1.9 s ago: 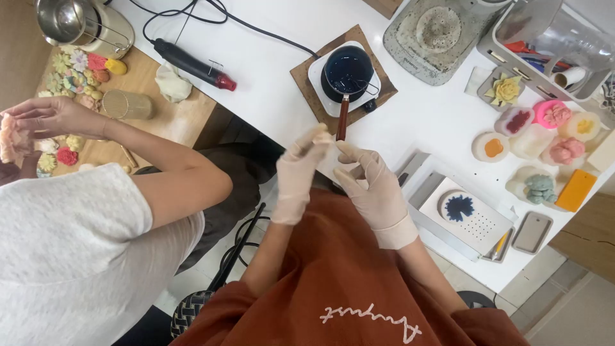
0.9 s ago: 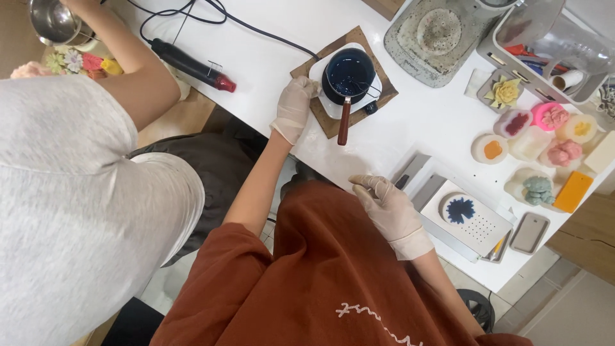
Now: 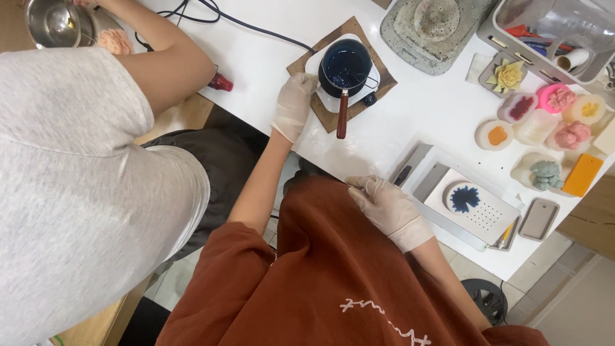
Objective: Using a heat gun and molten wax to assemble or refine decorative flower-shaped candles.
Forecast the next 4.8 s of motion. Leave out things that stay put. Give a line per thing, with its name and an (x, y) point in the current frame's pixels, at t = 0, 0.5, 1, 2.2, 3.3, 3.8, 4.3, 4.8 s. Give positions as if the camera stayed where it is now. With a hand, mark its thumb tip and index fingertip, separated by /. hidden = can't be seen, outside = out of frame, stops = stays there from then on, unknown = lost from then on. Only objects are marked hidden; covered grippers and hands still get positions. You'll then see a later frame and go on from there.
black heat gun with red nozzle: (215, 80) (215, 80) (215, 80) (215, 80) (198, 40) (234, 79) (251, 107) (289, 98)
crumpled white tissue: (313, 83) (330, 107) (346, 177) (432, 129) (447, 51) (441, 34) stops
left hand: (314, 79)/(316, 83) (335, 116)/(338, 107) (346, 176)/(347, 171) (306, 100)/(311, 90) (218, 51)/(221, 55) (235, 78)/(240, 73) (251, 98)/(257, 81) (227, 98)/(274, 99)
right hand: (351, 191)/(350, 182) (345, 199)/(345, 187) (353, 195)/(358, 181) (425, 127)/(430, 118) (440, 37)/(449, 32) (424, 42)/(427, 30) (332, 123)/(327, 79) (259, 158)/(266, 93)

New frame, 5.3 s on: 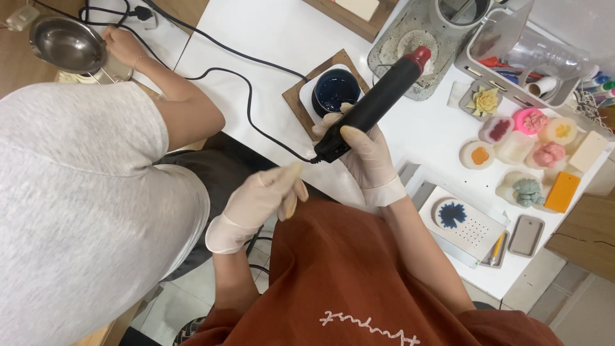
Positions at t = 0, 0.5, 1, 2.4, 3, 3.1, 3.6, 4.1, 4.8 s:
black heat gun with red nozzle: (377, 101) (362, 120) (366, 142) stops
small wax pot with wooden handle: (336, 91) (338, 84) (349, 80) (351, 83) stops
left hand: (298, 167)/(301, 200) (337, 134)/(341, 134) (334, 126)/(341, 134) (331, 127)/(340, 133) stops
right hand: (346, 129)/(343, 106) (366, 146)/(372, 110) (370, 181)/(376, 139) (375, 162)/(377, 141) (373, 161)/(376, 142) (374, 161)/(377, 141) (372, 163)/(375, 143) stops

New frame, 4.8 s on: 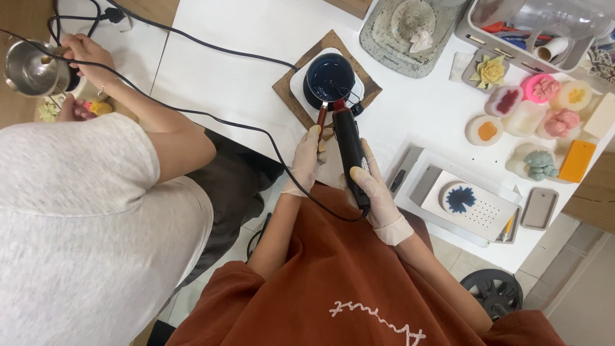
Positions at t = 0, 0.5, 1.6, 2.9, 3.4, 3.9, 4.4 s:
black heat gun with red nozzle: (351, 151) (354, 154) (346, 136) (346, 138) (347, 138) (352, 139) (353, 142)
left hand: (314, 126)/(330, 132) (302, 116)/(310, 122) (289, 101)/(296, 109) (291, 103)/(298, 111) (289, 103)/(296, 112) (332, 97)/(332, 82) (333, 99)/(331, 97)

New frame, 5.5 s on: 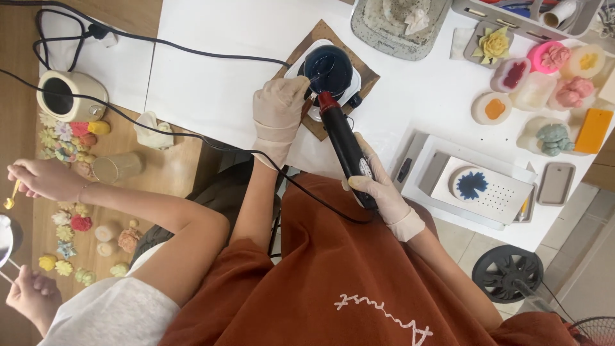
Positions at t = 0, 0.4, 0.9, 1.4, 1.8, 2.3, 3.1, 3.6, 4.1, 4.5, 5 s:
left hand: (307, 84)/(306, 84) (297, 84)/(291, 91) (301, 87)/(297, 93) (303, 89)/(297, 96) (303, 90)/(298, 95) (303, 88)/(297, 96) (303, 89)/(298, 94) (305, 90)/(298, 97) (306, 96)/(302, 100) stops
right hand: (352, 179)/(357, 135) (344, 178)/(347, 133) (344, 175)/(346, 131) (345, 175)/(346, 133) (345, 176)/(345, 132) (344, 174)/(344, 132) (350, 174)/(350, 133) (350, 176)/(345, 133) (355, 170)/(352, 130) stops

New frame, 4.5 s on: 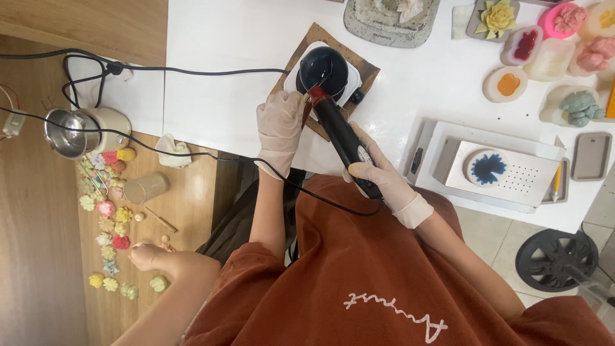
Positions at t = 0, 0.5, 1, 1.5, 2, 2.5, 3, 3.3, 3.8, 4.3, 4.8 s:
black heat gun with red nozzle: (344, 141) (345, 140) (346, 140) (348, 142) (349, 142) (355, 151) (358, 152) (360, 150) (361, 142) stops
thin metal wire stirrer: (312, 86) (314, 84) (317, 85) (314, 85) (316, 85) (316, 91) (317, 94) (315, 98) (313, 93) stops
left hand: (301, 99)/(300, 103) (302, 100)/(301, 104) (302, 101)/(301, 102) (300, 93)/(294, 106) (302, 95)/(296, 106) (314, 105)/(306, 107) (316, 106)/(307, 111) (317, 107)/(308, 112) (308, 117)/(293, 95) (294, 106)/(289, 89) (296, 100)/(294, 85)
right hand: (352, 165)/(351, 126) (353, 163)/(353, 125) (355, 163)/(354, 124) (357, 164)/(356, 128) (358, 164)/(357, 127) (366, 171)/(362, 134) (373, 165)/(362, 135) (380, 161)/(363, 133) (376, 158)/(371, 127) (376, 162)/(373, 127) (375, 160)/(377, 127)

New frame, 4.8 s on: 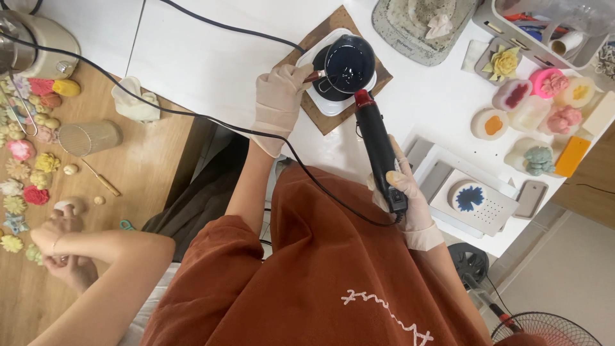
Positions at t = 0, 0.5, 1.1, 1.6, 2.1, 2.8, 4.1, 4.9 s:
black heat gun with red nozzle: (380, 150) (374, 150) (369, 152) (367, 157) (363, 162) (375, 160) (364, 167) (379, 164)
small wax pot with wooden handle: (349, 64) (351, 64) (353, 65) (354, 70) (354, 76) (347, 82) (342, 84) (338, 89)
left hand: (306, 82)/(310, 65) (308, 79)/(312, 64) (310, 78)/(314, 63) (311, 76)/(317, 63) (308, 71)/(318, 60) (303, 55)/(315, 50) (318, 42)/(323, 42) (333, 41)/(335, 43)
right hand: (395, 174)/(389, 136) (390, 176)/(387, 140) (384, 178)/(378, 143) (380, 184)/(377, 149) (373, 191)/(375, 154) (388, 187)/(384, 152) (378, 196)/(376, 159) (394, 189)/(390, 155)

